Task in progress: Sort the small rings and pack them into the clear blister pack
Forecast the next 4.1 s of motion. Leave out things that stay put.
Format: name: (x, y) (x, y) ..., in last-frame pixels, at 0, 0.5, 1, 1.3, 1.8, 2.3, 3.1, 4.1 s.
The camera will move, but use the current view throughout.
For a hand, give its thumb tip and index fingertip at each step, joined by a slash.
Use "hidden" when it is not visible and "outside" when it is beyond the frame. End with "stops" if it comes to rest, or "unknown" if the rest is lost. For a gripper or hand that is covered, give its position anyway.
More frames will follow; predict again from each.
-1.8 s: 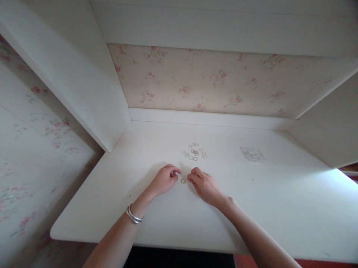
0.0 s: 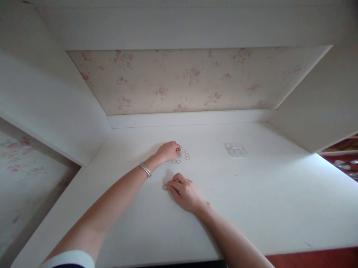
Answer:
small yellow ring: hidden hidden hidden hidden hidden (172, 153) (174, 156) (165, 185)
left hand: (179, 151)/(180, 153) (176, 153)/(177, 154) (175, 156)/(174, 158) (174, 149)/(174, 151) (175, 155)/(175, 156) (172, 152)/(175, 152) (173, 156)/(173, 156) (163, 184)/(164, 187)
right hand: (171, 187)/(166, 187) (170, 187)/(167, 188) (170, 187)/(167, 188) (170, 187)/(166, 188) (169, 187)/(166, 188) (170, 188)/(166, 188) (177, 179)/(172, 179) (176, 178)/(172, 179)

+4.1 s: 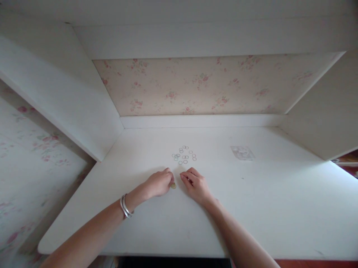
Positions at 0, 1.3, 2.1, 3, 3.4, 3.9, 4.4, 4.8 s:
small pink ring: (194, 159) (194, 159) (194, 159) (194, 159) (195, 162) (185, 176) (177, 183) (178, 183)
left hand: (171, 181)/(172, 184) (173, 185)/(175, 185) (167, 181)/(170, 178) (168, 184)/(171, 179) (165, 178)/(169, 177) (165, 176)/(169, 176) (165, 176)/(169, 176) (168, 172)/(172, 172)
right hand: (184, 176)/(180, 177) (182, 177)/(179, 179) (179, 185)/(176, 186) (190, 171)/(188, 167) (196, 166)/(194, 163) (187, 177)/(184, 178) (180, 183)/(176, 185) (185, 177)/(182, 178)

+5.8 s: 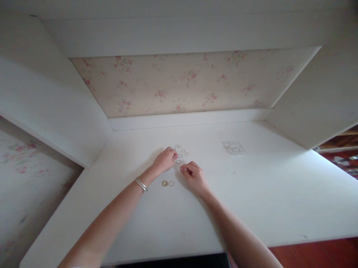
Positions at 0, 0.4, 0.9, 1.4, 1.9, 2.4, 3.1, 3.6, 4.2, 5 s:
small pink ring: (176, 156) (171, 183) (171, 183) (169, 184) (171, 183) (171, 183) hidden hidden hidden hidden
small pink ring: (187, 154) (187, 154) (187, 154) (187, 154) (186, 155) (181, 172) (170, 183) stops
left hand: (176, 156)/(177, 158) (170, 182)/(171, 184) (167, 179)/(168, 182) (155, 172)/(157, 173) (155, 171)/(157, 172) (155, 171)/(157, 172) (155, 171)/(157, 172) (156, 172)/(158, 172) (174, 157)/(175, 158) (176, 149)/(178, 150)
right hand: (183, 169)/(180, 170) (183, 168)/(180, 169) (183, 169)/(180, 170) (171, 184)/(170, 185) (187, 159)/(186, 156) (181, 172)/(179, 173) (170, 187)/(169, 186) (172, 185)/(169, 185) (179, 176)/(176, 178) (187, 167)/(184, 169)

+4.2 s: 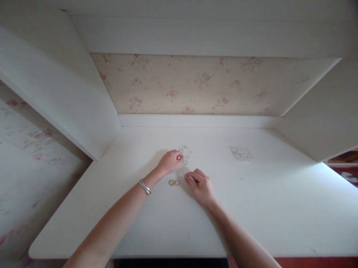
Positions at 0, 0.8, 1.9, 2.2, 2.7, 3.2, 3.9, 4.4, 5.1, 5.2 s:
small pink ring: (186, 147) (185, 147) (178, 183) (178, 183) (178, 183) (178, 183) (178, 183) (178, 183) hidden hidden
small pink ring: (190, 152) (190, 152) (190, 152) (190, 152) (192, 154) (196, 164) (197, 167) (190, 171) (177, 183) (177, 183)
left hand: (182, 157)/(183, 159) (184, 150)/(186, 151) (177, 182)/(179, 184) (165, 171)/(167, 172) (160, 169)/(162, 169) (160, 169)/(163, 170) stops
right hand: (188, 177)/(185, 178) (195, 168)/(192, 170) (194, 168)/(191, 169) (195, 167)/(192, 167) (194, 157)/(192, 155) (196, 167)/(196, 168) (197, 169)/(196, 169) (191, 172)/(189, 173) (178, 185)/(176, 185) (178, 186)/(176, 185)

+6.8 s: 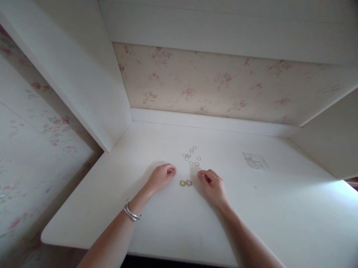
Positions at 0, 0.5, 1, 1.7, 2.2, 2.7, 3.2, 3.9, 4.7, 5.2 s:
small green ring: (191, 163) (191, 163) (191, 163) (193, 169) (197, 180) (196, 183) (195, 183) (195, 183) (195, 183) hidden
small green ring: hidden hidden hidden hidden hidden hidden hidden hidden (195, 155) (196, 182)
left hand: (176, 170)/(177, 171) (175, 170)/(177, 172) (176, 170)/(177, 171) (176, 170)/(177, 171) (176, 170)/(177, 171) (176, 170)/(177, 171) (176, 170)/(177, 172) (193, 161)/(192, 161) (197, 158)/(196, 159) (199, 182)/(198, 185)
right hand: (201, 174)/(198, 175) (205, 170)/(203, 172) (202, 173)/(200, 172) (197, 171)/(195, 174) (199, 179)/(196, 182) (198, 184)/(195, 188) (205, 174)/(202, 177) (212, 166)/(208, 166) stops

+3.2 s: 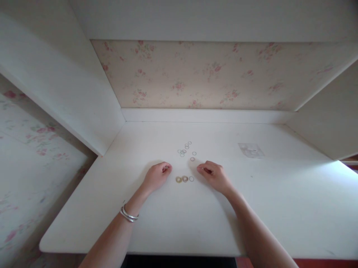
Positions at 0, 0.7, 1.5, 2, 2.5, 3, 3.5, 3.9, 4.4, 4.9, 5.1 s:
small green ring: hidden hidden (190, 151) (192, 177) (192, 178) (192, 178) (192, 178) hidden hidden hidden hidden
small green ring: (194, 153) (194, 153) (194, 153) (194, 153) (194, 153) (197, 157) (198, 169) (192, 179) stops
left hand: (171, 168)/(172, 169) (187, 157)/(187, 157) (191, 153)/(191, 154) (194, 178)/(194, 180) (179, 162)/(178, 164) (174, 164)/(173, 165) (173, 166)/(173, 166) (173, 165)/(173, 166) (190, 155)/(189, 155) (192, 144)/(191, 146) (193, 148)/(193, 150)
right hand: (199, 169)/(197, 172) (207, 160)/(203, 161) (206, 161)/(202, 162) (206, 162)/(202, 162) (205, 162)/(201, 158) (202, 161)/(199, 159) (201, 170)/(197, 172) (196, 179)/(193, 182) (203, 162)/(200, 164) stops

